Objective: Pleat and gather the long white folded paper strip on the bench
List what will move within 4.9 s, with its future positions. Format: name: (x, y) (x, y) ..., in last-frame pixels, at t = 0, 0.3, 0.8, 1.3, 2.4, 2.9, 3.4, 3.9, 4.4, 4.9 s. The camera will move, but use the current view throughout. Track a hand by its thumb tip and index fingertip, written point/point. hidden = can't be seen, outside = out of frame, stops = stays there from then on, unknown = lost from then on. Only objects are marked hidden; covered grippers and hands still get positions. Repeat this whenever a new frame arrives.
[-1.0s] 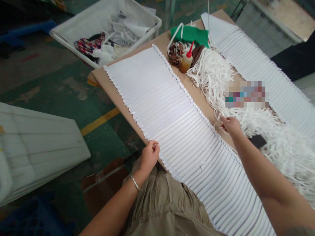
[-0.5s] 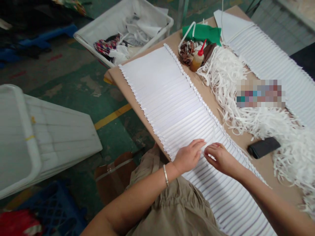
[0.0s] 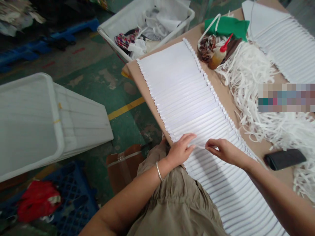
white flat cord: (199, 146) (192, 136) (194, 131) (194, 124) (193, 116) (192, 115) (192, 123) hidden hidden hidden
white flat cord: hidden hidden hidden hidden hidden hidden hidden (240, 114) (243, 110) (218, 155)
left hand: (193, 147)/(196, 144) (179, 141)/(179, 144) (189, 135)/(192, 133) (172, 133)/(171, 136) (170, 128)/(170, 131) (170, 128)/(170, 131) (170, 128)/(166, 129) (175, 133)/(171, 132) (178, 136)/(176, 136) (212, 155)/(215, 159)
right hand: (208, 149)/(208, 151) (209, 135)/(212, 138) (205, 126)/(208, 130) (214, 119)/(218, 121) (216, 105)/(218, 106) (214, 105)/(216, 105) (221, 114)/(223, 114) (243, 121)/(244, 121) (248, 113)/(245, 115) (222, 158)/(222, 162)

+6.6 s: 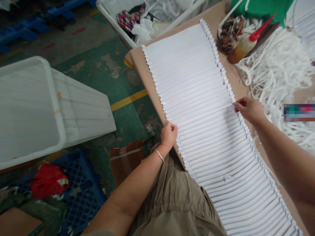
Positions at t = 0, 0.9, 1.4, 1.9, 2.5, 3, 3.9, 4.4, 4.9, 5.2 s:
white flat cord: hidden hidden (256, 104) (258, 105) (226, 143) (205, 115) (202, 110) (199, 111) hidden hidden
white flat cord: hidden hidden hidden hidden hidden hidden hidden hidden (242, 80) (253, 96)
left hand: (175, 127)/(175, 130) (175, 126)/(174, 130) (178, 134)/(178, 133) (185, 144)/(187, 142) (207, 151)/(206, 155) (175, 125)/(174, 128) (174, 122)/(174, 124) (173, 122)/(173, 125) (177, 126)/(176, 129) (201, 136)/(202, 138)
right hand: (235, 106)/(236, 107) (231, 103)/(233, 104) (259, 110)/(260, 112) (264, 105)/(262, 106) (250, 140)/(250, 142) (236, 105)/(237, 107) (230, 100)/(232, 101) (229, 99)/(232, 100) (248, 90)/(248, 92) (257, 109)/(257, 108)

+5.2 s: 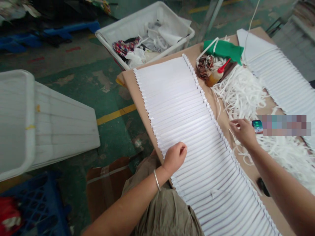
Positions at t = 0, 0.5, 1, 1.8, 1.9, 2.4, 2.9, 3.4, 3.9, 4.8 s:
white flat cord: (226, 113) (223, 108) (217, 102) (203, 151) (194, 146) (186, 123) (186, 121) (183, 122) hidden hidden
white flat cord: hidden hidden hidden hidden hidden hidden hidden hidden (222, 101) (178, 131)
left hand: (185, 150)/(186, 152) (178, 154)/(179, 157) (185, 156)/(187, 160) (182, 154)/(183, 157) (171, 150)/(171, 153) (160, 134)/(160, 137) (159, 133)/(159, 136) (159, 133)/(159, 135) (156, 134)/(156, 133) (178, 132)/(175, 135)
right hand: (230, 124)/(231, 123) (222, 118)/(223, 122) (219, 111)/(219, 113) (225, 151)/(230, 155) (218, 145)/(221, 148) (209, 115)/(212, 117) (208, 112)/(210, 113) (206, 112)/(208, 112) (223, 109)/(220, 105) (178, 134)/(177, 134)

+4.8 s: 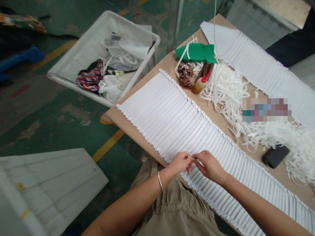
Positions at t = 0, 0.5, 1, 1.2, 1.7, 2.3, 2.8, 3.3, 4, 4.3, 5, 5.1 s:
white flat cord: (192, 158) (185, 163) (188, 142) (187, 141) (187, 137) (186, 137) hidden hidden hidden hidden hidden hidden
white flat cord: hidden hidden hidden hidden hidden hidden hidden (224, 119) (195, 165) (185, 155) (185, 137) (186, 136)
left hand: (193, 159)/(192, 163) (175, 169)/(176, 171) (169, 160)/(170, 162) (168, 159)/(169, 161) (168, 158)/(169, 160) (168, 157)/(168, 161) (166, 158)/(166, 158) (171, 159)/(173, 157) (179, 171)/(181, 172) (169, 166)/(170, 168) (167, 155)/(168, 157) (167, 155)/(167, 158)
right hand: (195, 161)/(192, 160) (195, 160)/(197, 161) (204, 131)/(205, 131) (203, 128)/(206, 127) (204, 122)/(204, 122) (203, 120)/(204, 120) (208, 112)/(210, 111) (226, 128)/(227, 128) (211, 162)/(212, 164) (201, 148)/(206, 148) (203, 123)/(205, 124) (203, 122)/(204, 122)

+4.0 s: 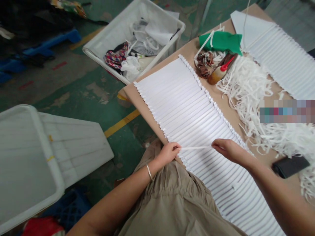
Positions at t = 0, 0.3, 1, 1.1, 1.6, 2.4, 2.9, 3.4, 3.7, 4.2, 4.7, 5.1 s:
white flat cord: (196, 148) (188, 139) (191, 123) (192, 122) (192, 120) (190, 120) hidden hidden hidden hidden hidden hidden
white flat cord: hidden hidden hidden hidden hidden hidden (234, 109) (202, 148) (192, 137) (190, 119) stops
left hand: (180, 150)/(181, 151) (171, 145)/(171, 147) (170, 136)/(171, 138) (171, 136)/(170, 138) (170, 135)/(170, 138) (170, 135)/(169, 137) (170, 139)/(171, 137) (196, 150)/(198, 152) (172, 144)/(173, 146) (168, 133)/(168, 135) stops
right hand: (214, 148)/(214, 151) (206, 134)/(211, 136) (212, 112)/(215, 113) (212, 111)/(214, 112) (213, 107)/(214, 108) (210, 106)/(211, 106) (236, 114)/(238, 113) (210, 150)/(207, 149) (212, 134)/(214, 136) (211, 108)/(213, 109) (210, 103)/(212, 104) (209, 103)/(211, 104)

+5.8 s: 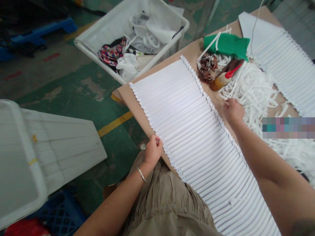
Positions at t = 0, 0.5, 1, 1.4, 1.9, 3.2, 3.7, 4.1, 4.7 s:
white flat cord: hidden (228, 108) (197, 148) (187, 131) (188, 122) hidden hidden hidden hidden
white flat cord: hidden hidden hidden hidden hidden hidden (218, 138) (208, 167) (191, 149)
left hand: (160, 142)/(160, 141) (170, 147)/(172, 145) (180, 153)/(180, 156) (163, 142)/(163, 145) (163, 136)/(163, 139) (159, 137)/(160, 136) (200, 153)/(206, 152) (210, 171)/(210, 173) (178, 154)/(177, 156)
right hand: (224, 104)/(226, 103) (226, 112)/(226, 112) (215, 149)/(220, 152) (210, 124)/(214, 127) (212, 110)/(212, 111) (221, 105)/(224, 106) (218, 149)/(218, 152) (212, 174)/(211, 170) (206, 147)/(207, 150)

